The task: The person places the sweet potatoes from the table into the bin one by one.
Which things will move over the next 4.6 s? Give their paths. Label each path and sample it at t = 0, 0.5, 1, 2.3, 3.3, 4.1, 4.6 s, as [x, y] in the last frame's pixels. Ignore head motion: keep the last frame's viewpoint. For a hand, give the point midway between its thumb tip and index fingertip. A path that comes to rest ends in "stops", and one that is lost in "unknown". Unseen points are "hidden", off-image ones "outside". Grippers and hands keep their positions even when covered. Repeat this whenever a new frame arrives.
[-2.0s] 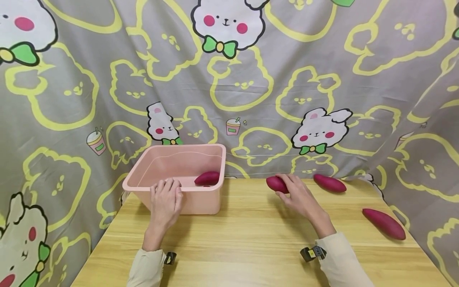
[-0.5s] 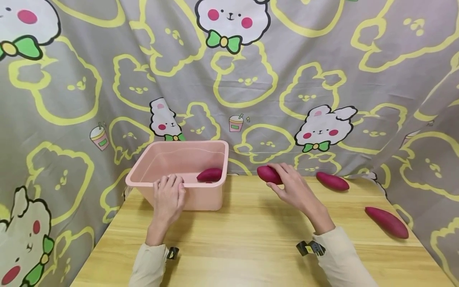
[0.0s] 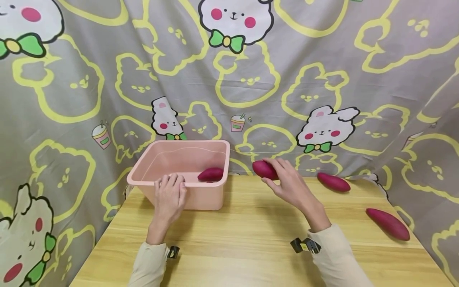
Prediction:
purple sweet potato: [265, 170] [257, 165] [252, 163] [229, 162] [210, 167] [203, 171] [202, 174]
right hand: [264, 171] [256, 166] [251, 164] [228, 162] [209, 167] [203, 171] [203, 173]

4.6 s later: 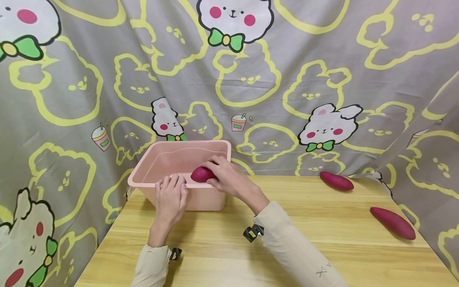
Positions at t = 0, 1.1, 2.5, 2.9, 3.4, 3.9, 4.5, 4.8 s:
right hand: [204, 174] [205, 175] [249, 188] [267, 189] [286, 186] [307, 182] [338, 177] [356, 176]

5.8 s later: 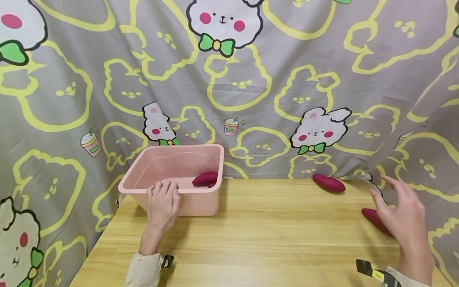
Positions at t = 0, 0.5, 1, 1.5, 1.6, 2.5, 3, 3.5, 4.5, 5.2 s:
long purple sweet potato: [378, 221] [378, 221] [378, 221] [381, 220] [380, 220] [382, 219] [384, 220] [386, 216] [393, 207] [396, 198]
right hand: [383, 185] [391, 194] [389, 204] [386, 212] [385, 213] [384, 217] [385, 216] [387, 212] [389, 203] [388, 197]

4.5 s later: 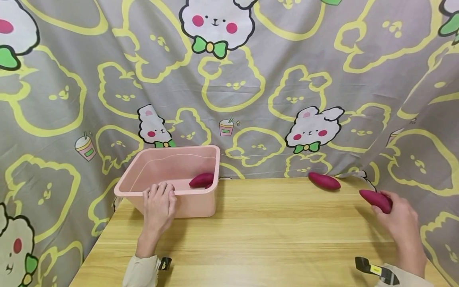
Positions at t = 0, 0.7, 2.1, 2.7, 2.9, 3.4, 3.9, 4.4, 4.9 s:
long purple sweet potato: [378, 201] [377, 193] [360, 184] [346, 182] [339, 182] [329, 180] [319, 180] [308, 180] [295, 180]
right hand: [383, 199] [381, 193] [363, 183] [348, 181] [341, 181] [331, 179] [319, 179] [308, 180] [294, 179]

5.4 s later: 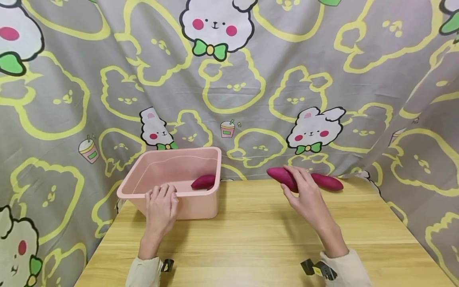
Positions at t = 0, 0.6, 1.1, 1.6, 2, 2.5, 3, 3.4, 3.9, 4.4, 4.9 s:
long purple sweet potato: [285, 179] [271, 175] [261, 173] [247, 171] [237, 168] [221, 167] [210, 170] [205, 171] [200, 176] [199, 181] [200, 184]
right hand: [285, 177] [273, 175] [262, 173] [248, 171] [238, 169] [223, 168] [212, 170] [207, 171] [201, 175] [198, 179] [199, 181]

